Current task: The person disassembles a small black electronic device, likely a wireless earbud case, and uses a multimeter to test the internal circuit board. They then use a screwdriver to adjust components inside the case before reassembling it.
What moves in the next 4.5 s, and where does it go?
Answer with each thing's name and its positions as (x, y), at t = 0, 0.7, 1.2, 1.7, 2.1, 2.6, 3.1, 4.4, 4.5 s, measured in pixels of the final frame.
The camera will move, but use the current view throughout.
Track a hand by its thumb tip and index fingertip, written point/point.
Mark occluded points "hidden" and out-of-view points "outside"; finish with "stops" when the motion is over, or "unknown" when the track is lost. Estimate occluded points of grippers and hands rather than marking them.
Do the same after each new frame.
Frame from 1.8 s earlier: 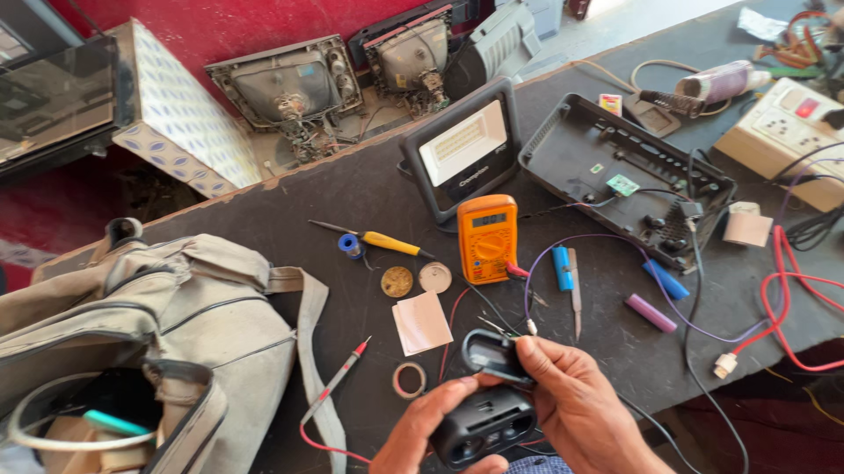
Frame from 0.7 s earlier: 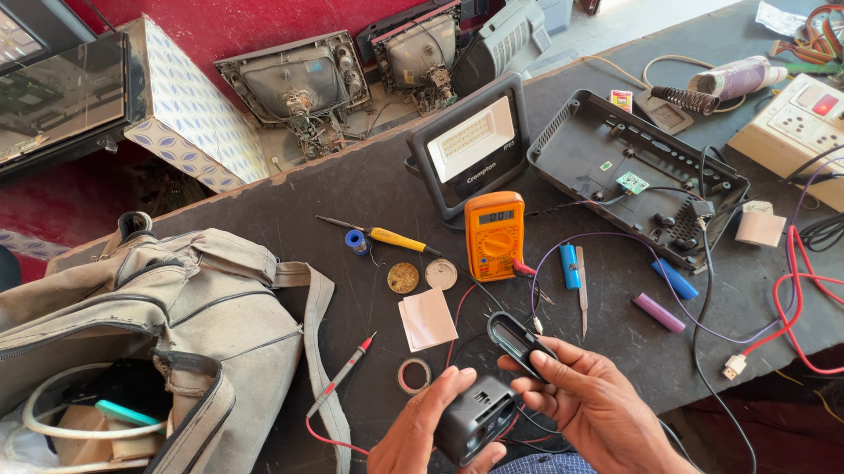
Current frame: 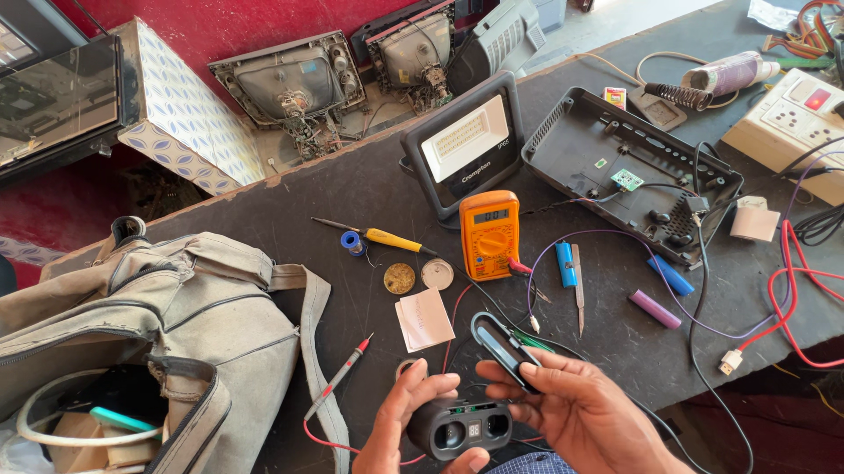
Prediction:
black earbud case body with circuit board: (460, 428) (453, 435) (448, 444) (462, 455) (464, 454) (441, 454) (436, 453) outside outside
black earbud case lid: (505, 352) (509, 359) (494, 375) (489, 388) (514, 382) (505, 392) (504, 395) (489, 404) (489, 403)
left hand: (480, 443)/(419, 362) (465, 443)/(404, 361) (455, 456)/(420, 375) (470, 463)/(448, 388) outside/(428, 389) (414, 458)/(403, 375) (407, 448)/(400, 382) (485, 467)/(464, 448) (483, 470)/(463, 455)
right hand: (532, 364)/(500, 352) (533, 368)/(514, 381) (522, 391)/(503, 375) (514, 375)/(479, 376) (540, 396)/(526, 371) (538, 410)/(528, 384) (536, 409)/(522, 382) (508, 404)/(489, 402) (507, 405)/(492, 403)

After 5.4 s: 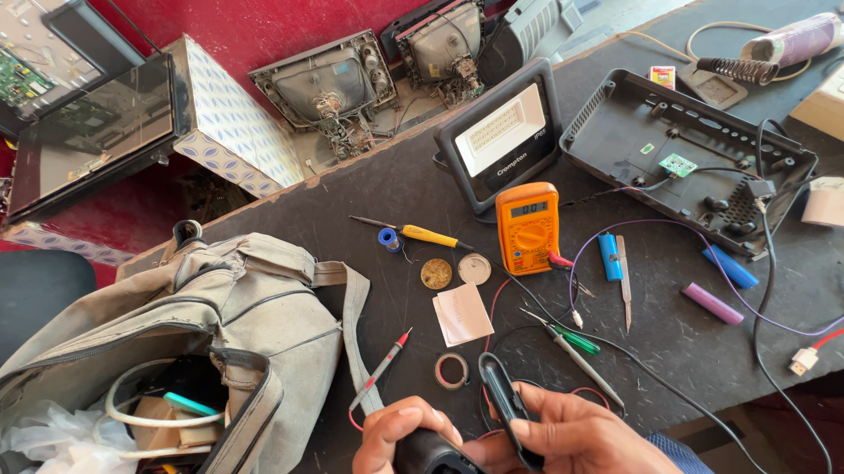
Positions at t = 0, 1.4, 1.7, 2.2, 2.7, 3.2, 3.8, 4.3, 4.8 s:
black earbud case body with circuit board: (435, 457) (442, 446) (441, 444) (461, 427) (481, 417) (482, 417) (502, 425) (487, 426) (488, 417)
black earbud case lid: (508, 407) (507, 415) (508, 411) (511, 393) (490, 378) stops
left hand: (445, 453)/(409, 407) (409, 437)/(413, 382) (404, 432)/(412, 380) (478, 450)/(424, 387) (511, 455)/(453, 387) (524, 450)/(462, 389) (522, 458)/(481, 396) (498, 441)/(478, 419) (483, 443)/(471, 414)
right hand: (516, 418)/(481, 395) (531, 437)/(514, 415) (527, 430)/(511, 411) (522, 395)/(513, 373) (513, 443)/(492, 393) (511, 435)/(493, 389) (522, 447)/(513, 404) (513, 451)/(521, 412) (516, 437)/(527, 384)

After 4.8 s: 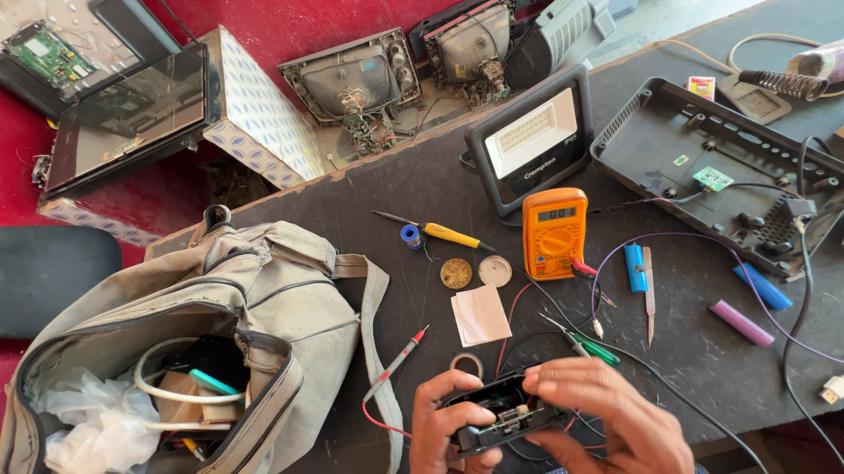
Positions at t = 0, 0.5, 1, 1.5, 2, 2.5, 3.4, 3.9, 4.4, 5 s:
black earbud case body with circuit board: (502, 415) (491, 416) (493, 409) (499, 417) (496, 415) (501, 410) (484, 410) (482, 401) (490, 394) (513, 389)
left hand: (496, 441)/(484, 411) (495, 432)/(472, 412) (463, 418)/(458, 391) (476, 438)/(447, 423) (468, 432)/(449, 416) (480, 428)/(468, 406) (455, 416)/(449, 400) (455, 408)/(451, 391) (472, 402)/(466, 392) (486, 399)/(479, 386)
right hand: (531, 437)/(547, 385) (539, 428)/(547, 376) (528, 441)/(546, 387) (545, 451)/(562, 389) (540, 437)/(558, 382) (545, 424)/(550, 362) (550, 311)/(537, 297) (543, 309)/(534, 298) (547, 311)/(545, 306) (566, 388)/(561, 384)

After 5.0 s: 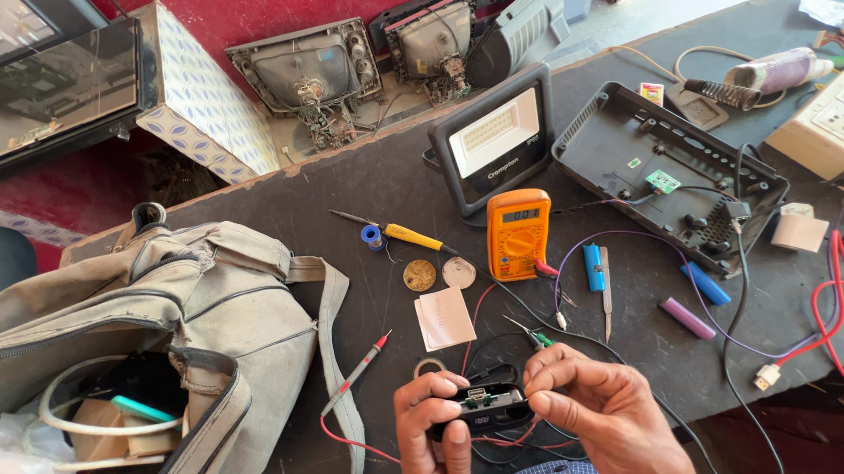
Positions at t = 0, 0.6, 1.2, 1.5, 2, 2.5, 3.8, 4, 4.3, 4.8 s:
black earbud case body with circuit board: (485, 407) (488, 413) (488, 413) (489, 413) (492, 412) (509, 389) (515, 342) (514, 346) (511, 349) (501, 348)
left hand: (458, 419)/(451, 405) (465, 438)/(454, 423) (476, 438)/(464, 429) (479, 440)/(467, 430) (477, 430)/(469, 425) (499, 405)/(489, 378) (493, 363)/(479, 328) (503, 373)/(479, 327) (530, 360)/(503, 325) (522, 361)/(510, 338)
right hand: (538, 403)/(533, 398) (542, 414)/(537, 408) (547, 408)/(542, 406) (547, 405)/(543, 406) (551, 403)/(542, 400) (549, 376)/(543, 376) (572, 331)/(566, 331) (559, 335)/(556, 336) (547, 342)/(550, 341) (544, 348)/(541, 347)

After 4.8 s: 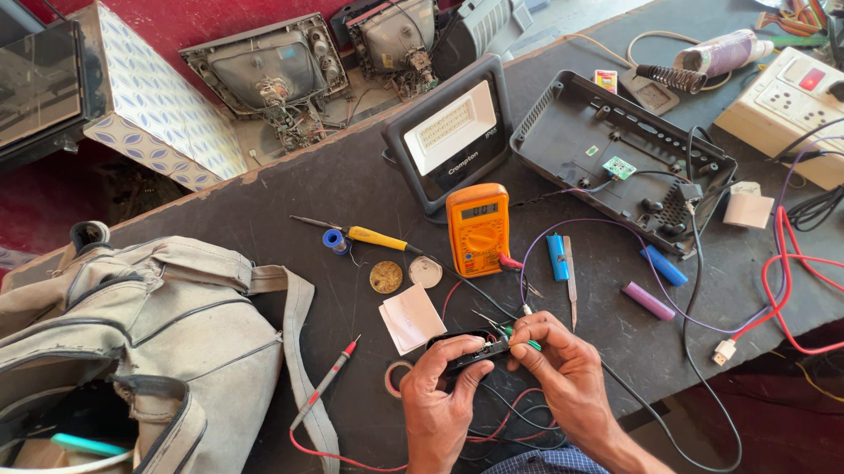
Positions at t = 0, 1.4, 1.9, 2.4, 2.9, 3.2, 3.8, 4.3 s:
left hand: (492, 364)/(478, 343) (488, 368)/(477, 352) (490, 369)/(479, 354) (493, 368)/(481, 356) (494, 368)/(483, 355) (493, 369)/(481, 355) (486, 380)/(471, 363) (486, 382)/(472, 367)
right hand: (514, 350)/(512, 349) (517, 360)/(512, 351) (519, 365)/(516, 360) (520, 364)/(517, 357) (521, 359)/(516, 354) (520, 364)/(517, 357) (513, 381)/(517, 370) (512, 384)/(511, 372)

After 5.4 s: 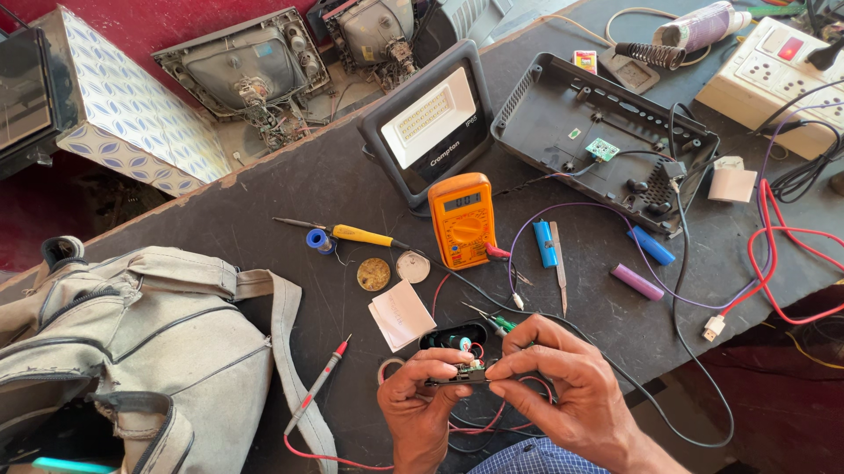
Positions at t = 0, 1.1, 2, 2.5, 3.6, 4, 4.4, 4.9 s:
black earbud case body with circuit board: (462, 363) (460, 355) (464, 354) (465, 361) (473, 362) (471, 360) (494, 371) (495, 354)
left hand: (471, 386)/(453, 369) (469, 371)/(450, 350) (479, 359)/(479, 350) (479, 358)/(480, 351) (488, 347)/(480, 346) (487, 347)/(479, 345) (478, 338)/(480, 339) (475, 315)/(480, 311)
right hand: (496, 391)/(496, 376) (506, 368)/(505, 363) (493, 359)/(488, 351) (492, 360)/(490, 352) (503, 350)/(496, 331) (506, 345)/(496, 326) (496, 335)/(483, 324) (492, 317)/(485, 308)

